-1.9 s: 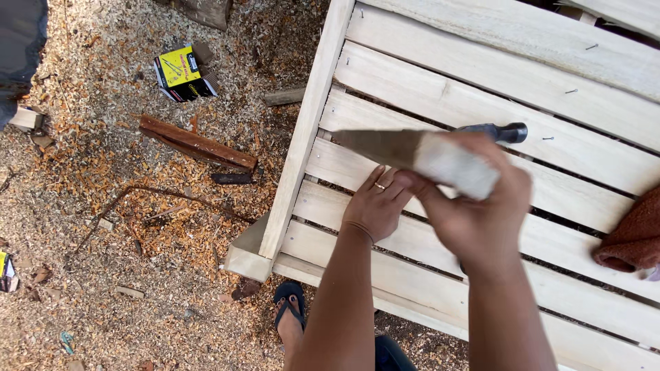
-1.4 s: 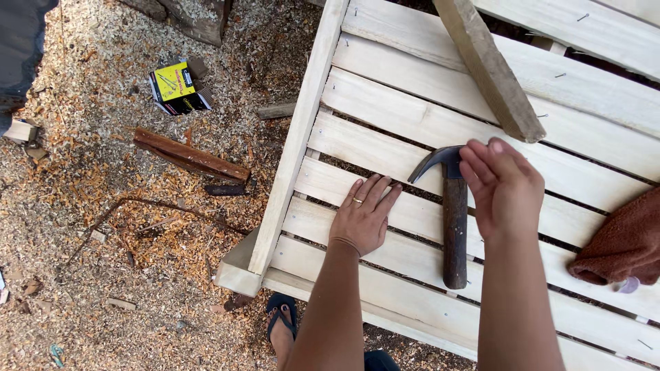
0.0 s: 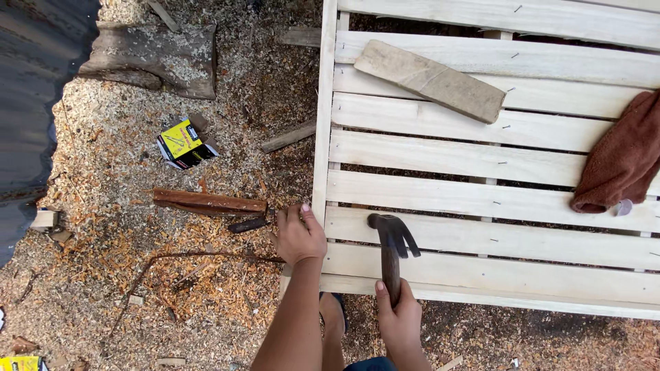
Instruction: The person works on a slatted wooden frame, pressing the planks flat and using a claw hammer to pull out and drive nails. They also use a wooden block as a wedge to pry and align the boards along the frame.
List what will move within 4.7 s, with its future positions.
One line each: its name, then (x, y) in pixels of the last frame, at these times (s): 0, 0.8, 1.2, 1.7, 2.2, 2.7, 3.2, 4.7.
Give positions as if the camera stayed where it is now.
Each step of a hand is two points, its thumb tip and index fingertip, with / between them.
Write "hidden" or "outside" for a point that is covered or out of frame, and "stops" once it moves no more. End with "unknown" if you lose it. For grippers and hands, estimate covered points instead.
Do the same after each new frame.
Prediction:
claw hammer with wooden handle: (390, 258) (379, 211) (368, 207) (354, 209) (389, 214) (416, 223) (521, 117) (515, 139)
left hand: (304, 204)/(300, 204) (304, 208)/(291, 193) (303, 208)/(292, 192) (305, 209)/(293, 191) (306, 205)/(292, 198) (324, 210)/(319, 187) (375, 175)/(371, 148) (379, 165)/(373, 142)
right hand: (377, 280)/(383, 284) (376, 240)/(377, 239) (368, 234)/(374, 242) (358, 228)/(372, 239) (383, 231)/(393, 241) (403, 241)/(409, 250) (501, 158)/(521, 149) (387, 174)/(404, 148)

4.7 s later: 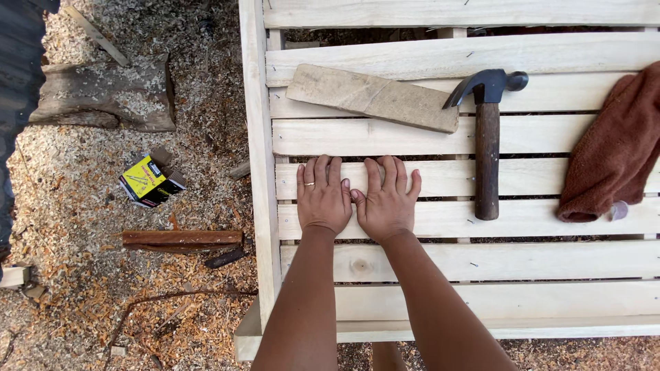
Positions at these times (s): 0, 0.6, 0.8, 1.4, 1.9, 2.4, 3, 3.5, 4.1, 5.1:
claw hammer with wooden handle: (487, 136) (487, 136) (487, 136) (487, 136) (487, 132) (332, 199) (323, 196) (318, 195) (359, 210) (312, 192)
left hand: (345, 182)/(336, 158) (344, 186)/(335, 163) (344, 185)/(334, 163) (344, 185)/(335, 164) (344, 186)/(335, 166) (345, 191)/(338, 167) (347, 178)/(338, 156) (347, 176)/(338, 155) (345, 178)/(341, 162) (253, 204)/(232, 191)
right hand: (355, 191)/(370, 161) (355, 195)/(369, 164) (354, 194)/(368, 164) (353, 195)/(368, 166) (468, 169)/(496, 168) (347, 241)/(355, 229) (339, 231)/(353, 219) (339, 231)/(352, 218) (360, 247)/(365, 249) (340, 223)/(359, 214)

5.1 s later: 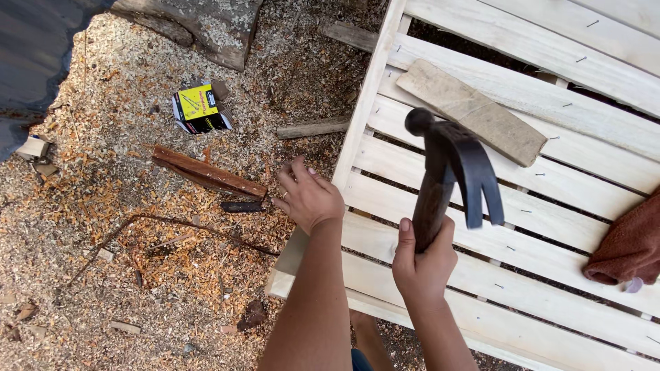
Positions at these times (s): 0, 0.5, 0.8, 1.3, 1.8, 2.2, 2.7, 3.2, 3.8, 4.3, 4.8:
claw hammer with wooden handle: (437, 188) (389, 184) (387, 189) (388, 203) (396, 270) (426, 257) stops
tapered wooden wedge block: (471, 112) (471, 112) (471, 112) (471, 112) (471, 112) (471, 112) (486, 100) (474, 156) (495, 115) (474, 105) (484, 128)
left hand: (314, 176)/(300, 158) (318, 177)/(303, 158) (316, 178)/(302, 158) (308, 177)/(300, 165) (301, 180)/(294, 171) (307, 183)/(290, 179) (297, 193)/(284, 188) (299, 195)/(292, 188) (443, 162)/(444, 127) (433, 159)/(412, 122) (391, 197)/(386, 154)
right hand: (405, 223)/(421, 221) (384, 216)/(398, 213) (386, 218)/(401, 214) (380, 226)/(393, 220) (390, 285)/(404, 263) (416, 212)/(427, 200) (450, 140)/(475, 117) (472, 208)/(482, 180) (486, 144)/(492, 145) (463, 136)/(478, 143) (472, 159)/(486, 156)

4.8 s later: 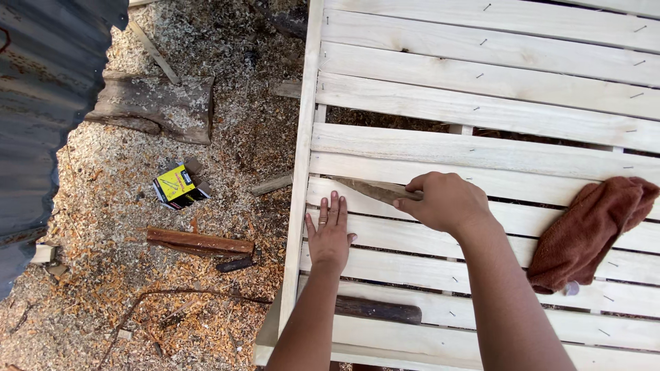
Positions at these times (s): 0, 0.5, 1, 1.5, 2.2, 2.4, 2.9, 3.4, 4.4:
claw hammer with wooden handle: (353, 306) (353, 306) (353, 306) (353, 306) (353, 307) (386, 309) (362, 215) (350, 201) (346, 195)
tapered wooden wedge block: (387, 193) (388, 214) (406, 227) (428, 169) (428, 159) stops
left hand: (354, 234)/(341, 197) (352, 240)/(340, 201) (348, 241)/(335, 204) (348, 239)/(335, 202) (344, 223)/(344, 214) (344, 225)/(345, 215) (367, 230)/(355, 205) (368, 223)/(361, 196) (367, 222)/(356, 199)
right hand: (396, 207)/(412, 196) (388, 238)/(404, 229) (411, 256)/(426, 240) (420, 206)/(436, 185) (358, 317)/(363, 295) (391, 323)/(400, 303) (369, 234)/(383, 230) (354, 215)/(368, 209) (354, 208)/(368, 210)

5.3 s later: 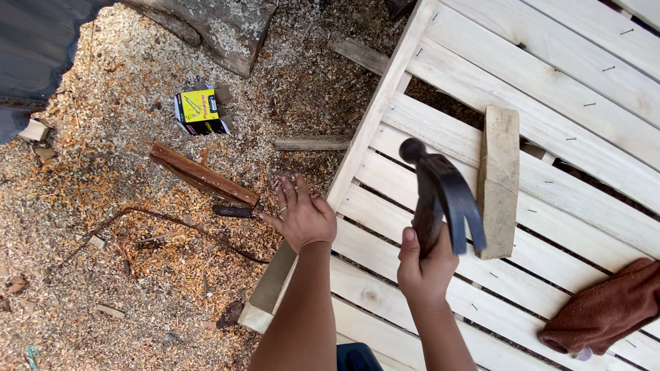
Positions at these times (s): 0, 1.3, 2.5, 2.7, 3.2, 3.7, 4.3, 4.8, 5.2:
claw hammer with wooden handle: (433, 204) (387, 201) (398, 264) stops
tapered wooden wedge block: (499, 181) (499, 181) (483, 189) (482, 190) (481, 197) (446, 219) (440, 211) (457, 219) (475, 207)
long pale bowed wooden slat: (546, 182) (546, 182) (546, 182) (546, 182) (546, 182) (546, 182) (554, 196) (563, 195) (568, 188)
left hand: (315, 199)/(297, 175) (316, 203)/(310, 187) (299, 212)/(289, 190) (321, 170)/(306, 145) (367, 126)/(355, 104) (363, 133)/(350, 113) (375, 132)/(355, 113) (393, 148)/(360, 98) (401, 151)/(367, 101)
right hand: (406, 230)/(412, 228) (382, 217)/(397, 222) (452, 205)/(500, 201) (452, 210)/(497, 206) (448, 217)/(493, 217) (417, 254)/(460, 241) (407, 244)/(452, 225) (422, 207)/(441, 210) (433, 196)/(444, 202)

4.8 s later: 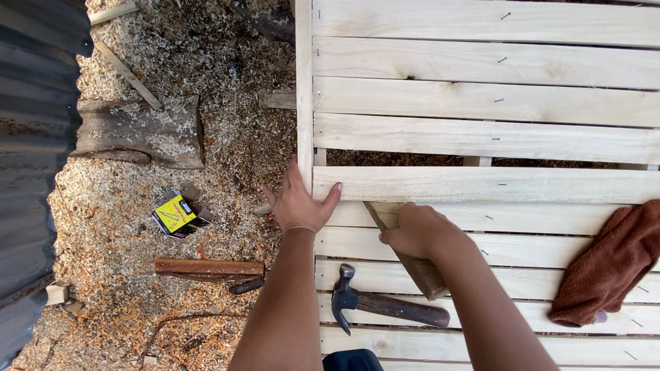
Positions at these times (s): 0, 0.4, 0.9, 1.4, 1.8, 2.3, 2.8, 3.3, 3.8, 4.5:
tapered wooden wedge block: (408, 250) (419, 235) (394, 232) (396, 231) (398, 222) (390, 212) (383, 182) (378, 207) (378, 209) (387, 232)
left hand: (340, 186)/(290, 155) (346, 189)/(296, 157) (345, 187)/(292, 164) (344, 186)/(293, 164) (345, 180)/(287, 162) (343, 178)/(293, 162) (339, 179)/(294, 164) (328, 175)/(291, 164) (325, 201)/(289, 163) (376, 220)/(381, 213)
right hand: (382, 240)/(405, 226) (386, 228)/(403, 219) (389, 266)/(415, 211) (395, 270)/(423, 231) (401, 246)/(412, 237) (412, 209)/(411, 208) (394, 144)/(404, 164) (398, 192)/(407, 210) (391, 192)/(400, 210) (365, 277)/(389, 217)

